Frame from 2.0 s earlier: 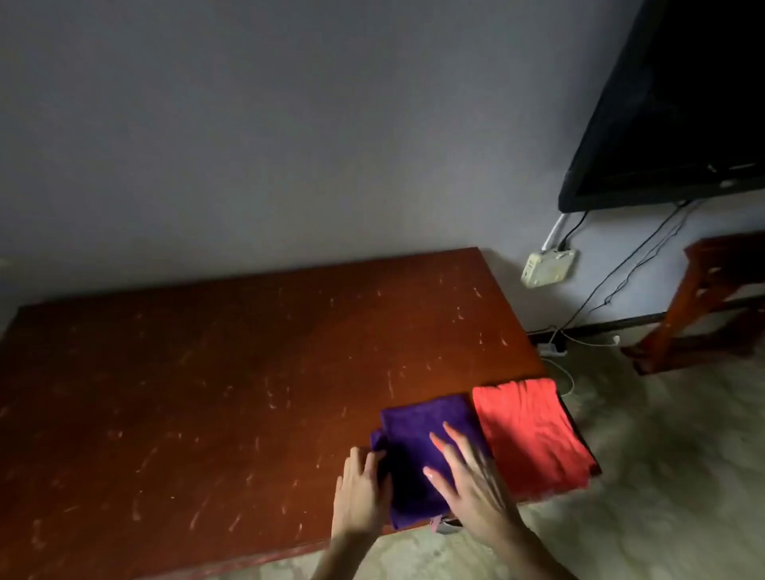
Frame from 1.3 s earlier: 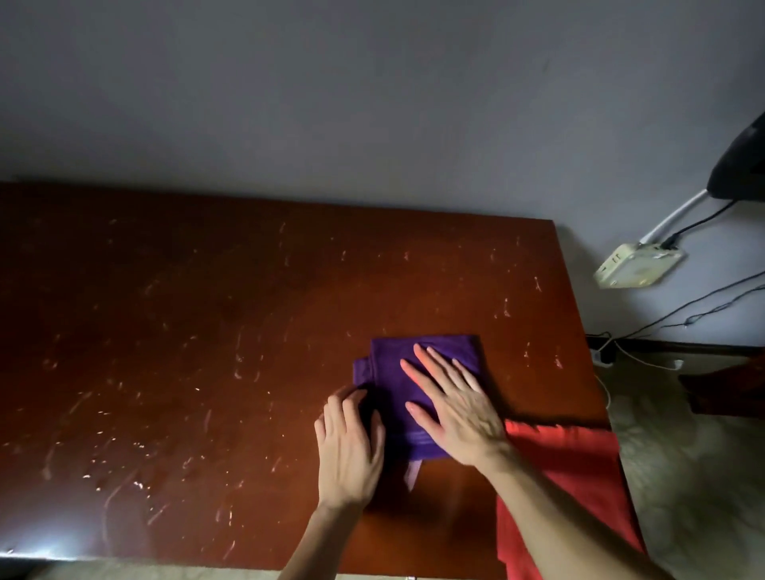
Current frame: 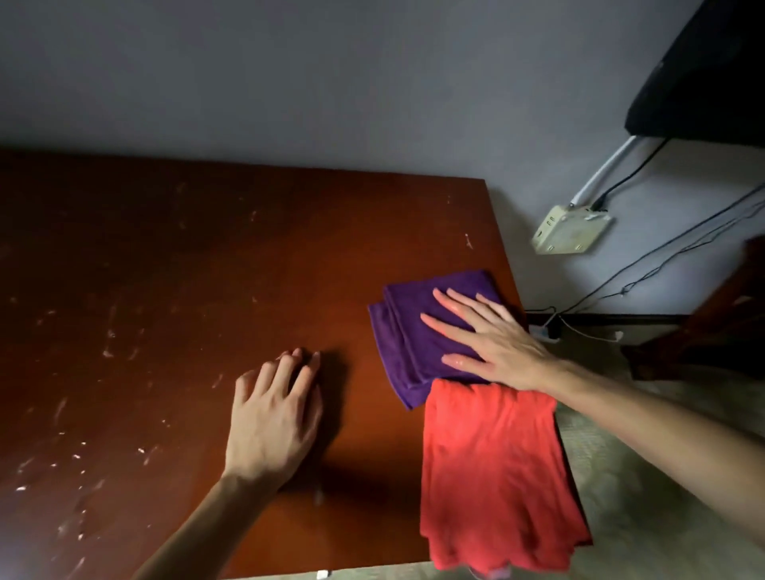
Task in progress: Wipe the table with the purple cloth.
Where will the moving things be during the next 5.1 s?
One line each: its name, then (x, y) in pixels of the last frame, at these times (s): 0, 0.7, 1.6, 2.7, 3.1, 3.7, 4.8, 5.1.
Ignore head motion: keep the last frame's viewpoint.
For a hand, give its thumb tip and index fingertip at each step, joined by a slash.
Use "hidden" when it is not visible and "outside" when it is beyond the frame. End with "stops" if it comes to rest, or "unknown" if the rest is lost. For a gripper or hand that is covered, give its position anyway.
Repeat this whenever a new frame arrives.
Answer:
purple cloth: (441, 334) (438, 212) (296, 425) (227, 253) (243, 195) (120, 382) (122, 225) (144, 189)
left hand: (313, 394)/(308, 361) (315, 385)/(319, 356) (167, 418)/(177, 397) (37, 491)/(75, 439) (37, 489)/(74, 436) outside outside outside
right hand: (443, 354)/(425, 312) (433, 219)/(422, 195) (259, 453)/(288, 391) (216, 268)/(209, 233) (210, 198)/(235, 170) (56, 416)/(111, 343) (104, 240)/(105, 206) (108, 197)/(133, 168)

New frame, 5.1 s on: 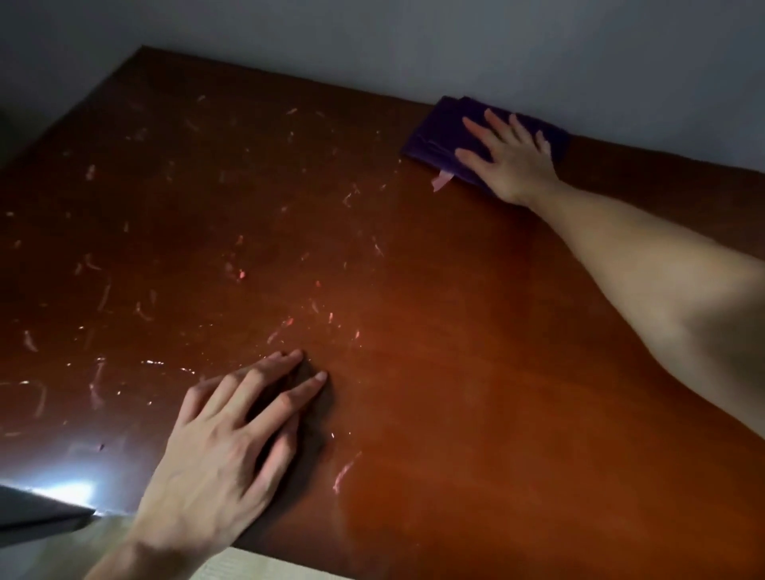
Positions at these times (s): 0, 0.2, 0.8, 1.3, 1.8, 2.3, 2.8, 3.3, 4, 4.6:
purple cloth: (485, 146) (486, 161) (313, 475) (311, 300) (364, 125) (365, 149) (147, 396) (147, 325) (265, 96) (174, 194)
left hand: (296, 423)/(321, 376) (286, 415)/(308, 362) (201, 408)/(220, 367) (112, 367)/(148, 328) (116, 367)/(160, 333) (101, 377)/(144, 335) (5, 358)/(40, 330) outside/(16, 299) outside/(26, 299) outside
right hand: (457, 150)/(468, 121) (450, 168)/(468, 139) (255, 512)/(273, 423) (305, 338)/(284, 281) (345, 139)/(343, 108) (324, 150)/(352, 121) (79, 432)/(122, 349) (140, 370)/(122, 305) (237, 102)/(253, 77) (128, 205)/(165, 164)

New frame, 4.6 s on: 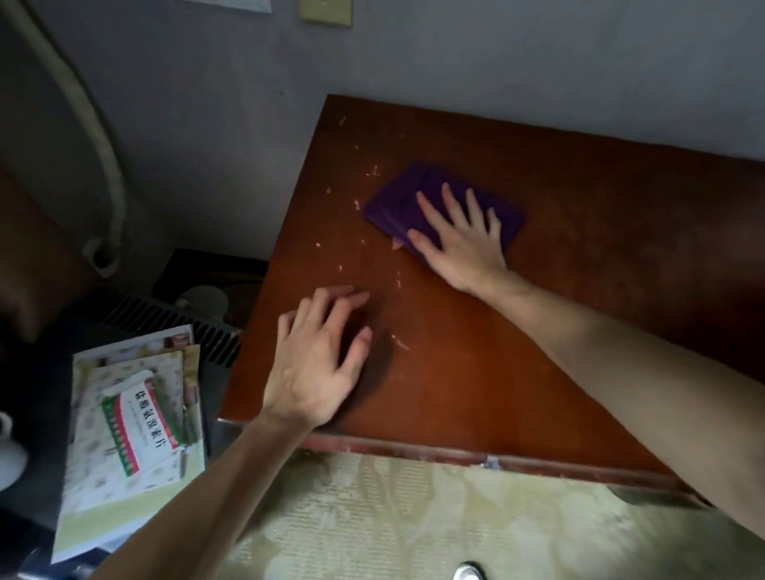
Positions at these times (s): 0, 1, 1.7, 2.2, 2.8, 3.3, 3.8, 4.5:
purple cloth: (443, 218) (389, 192) (371, 130) (324, 343) (319, 384) (325, 183) (322, 288) (331, 291)
left hand: (368, 328)/(368, 300) (302, 320)/(302, 293) (303, 313)/(298, 290) (223, 304)/(222, 302) (318, 326)/(307, 299) (272, 236)/(301, 193) (188, 331)/(216, 321) (252, 285)/(243, 271)
right hand: (413, 230)/(423, 194) (386, 213)/(370, 180) (340, 136)/(353, 114) (282, 384)/(286, 320) (363, 336)/(386, 320) (366, 241)/(373, 220) (278, 292)/(282, 256) (308, 315)/(281, 276)

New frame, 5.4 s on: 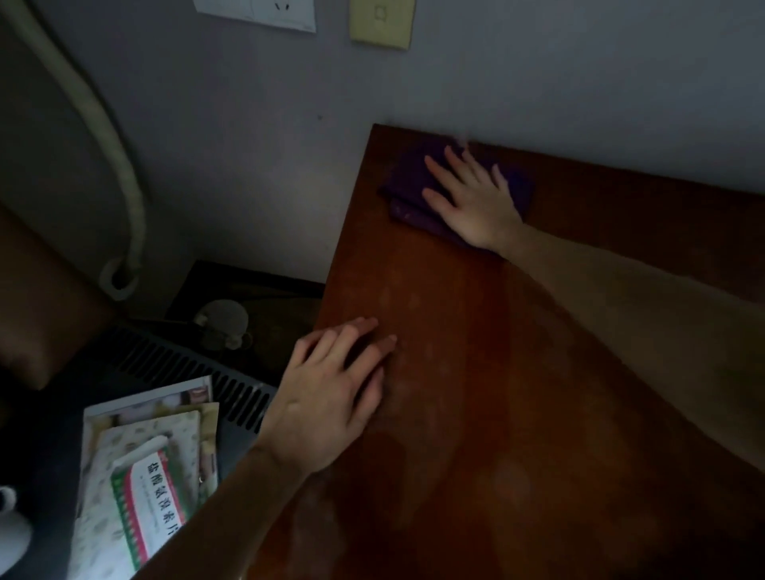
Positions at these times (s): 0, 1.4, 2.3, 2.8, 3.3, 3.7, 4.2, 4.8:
purple cloth: (458, 194) (561, 209) (705, 577) (696, 408) (663, 220) (700, 276) outside outside
left hand: (381, 373)/(388, 340) (447, 406)/(452, 371) (460, 416)/(466, 384) (588, 433)/(562, 393) (596, 435)/(567, 387) (602, 438)/(569, 385) (701, 493)/(658, 463) (756, 489)/(727, 439)
right hand: (428, 194)/(430, 161) (543, 212)/(526, 183) (657, 567)/(648, 484) (669, 422)/(640, 365) (641, 215)/(635, 186) (674, 264)/(674, 230) outside outside/(760, 328)

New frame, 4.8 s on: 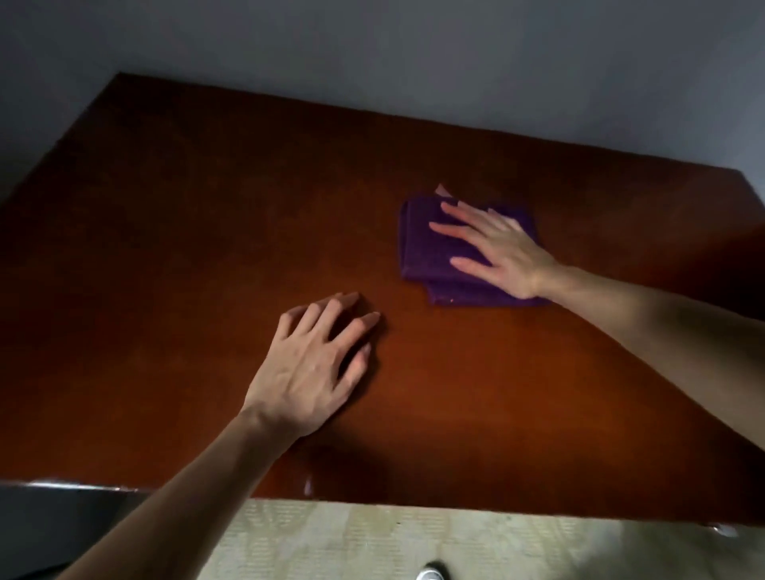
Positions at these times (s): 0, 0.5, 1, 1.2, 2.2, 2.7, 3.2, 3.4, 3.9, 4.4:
purple cloth: (470, 251) (479, 160) (534, 304) (567, 422) (577, 184) (619, 216) (716, 404) (715, 424) (681, 262) (683, 190)
left hand: (364, 347)/(371, 316) (368, 345)/(375, 313) (371, 349)/(375, 315) (379, 349)/(373, 319) (529, 363)/(527, 324) (534, 364)/(528, 324) (580, 378)/(550, 349) (610, 369)/(579, 351) (668, 337)/(638, 313) (682, 318)/(652, 286)
right hand: (452, 263)/(434, 228) (454, 151)/(454, 130) (504, 287)/(509, 249) (540, 439)/(536, 374) (560, 178)/(551, 156) (600, 206)/(605, 183) (705, 413)/(696, 359) (702, 429)/(690, 371) (679, 264)/(652, 232) (681, 189)/(659, 167)

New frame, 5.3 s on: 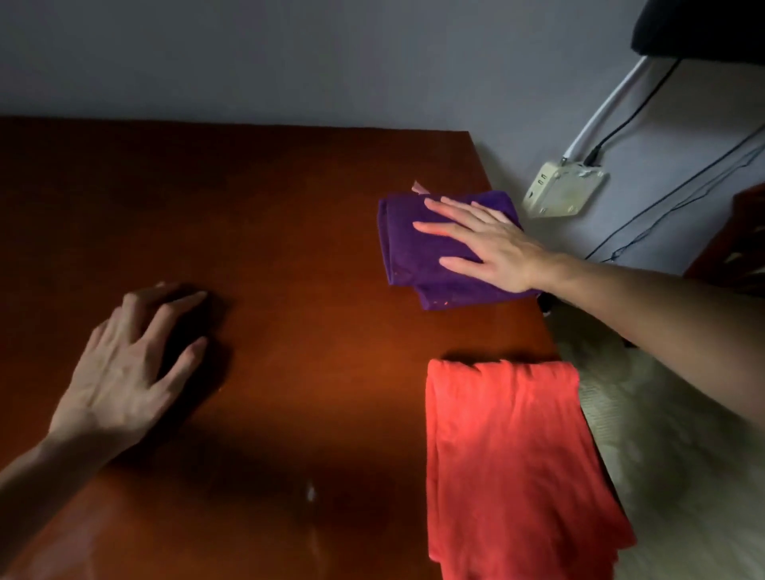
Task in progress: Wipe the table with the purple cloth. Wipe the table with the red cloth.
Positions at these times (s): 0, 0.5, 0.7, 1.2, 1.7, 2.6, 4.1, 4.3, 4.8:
purple cloth: (455, 249) (419, 157) (416, 162) (333, 331) (312, 506) stops
red cloth: (521, 472) (521, 472) (521, 472) (521, 472) (521, 472) (466, 316) (387, 330) (378, 283) (348, 157)
left hand: (203, 341)/(200, 298) (202, 333)/(206, 292) (202, 335)/(205, 293) (176, 349)/(179, 320) outside/(133, 577) (355, 409)/(365, 367) (122, 436)/(162, 386) (65, 387)/(105, 339) (85, 400)/(111, 341)
right hand: (442, 260)/(420, 224) (392, 143)/(391, 120) (380, 148)/(391, 123) (289, 356)/(300, 292) (253, 567)/(253, 465) (432, 308)/(415, 262) (316, 335)/(313, 275) (316, 292)/(296, 242) (298, 150)/(288, 123)

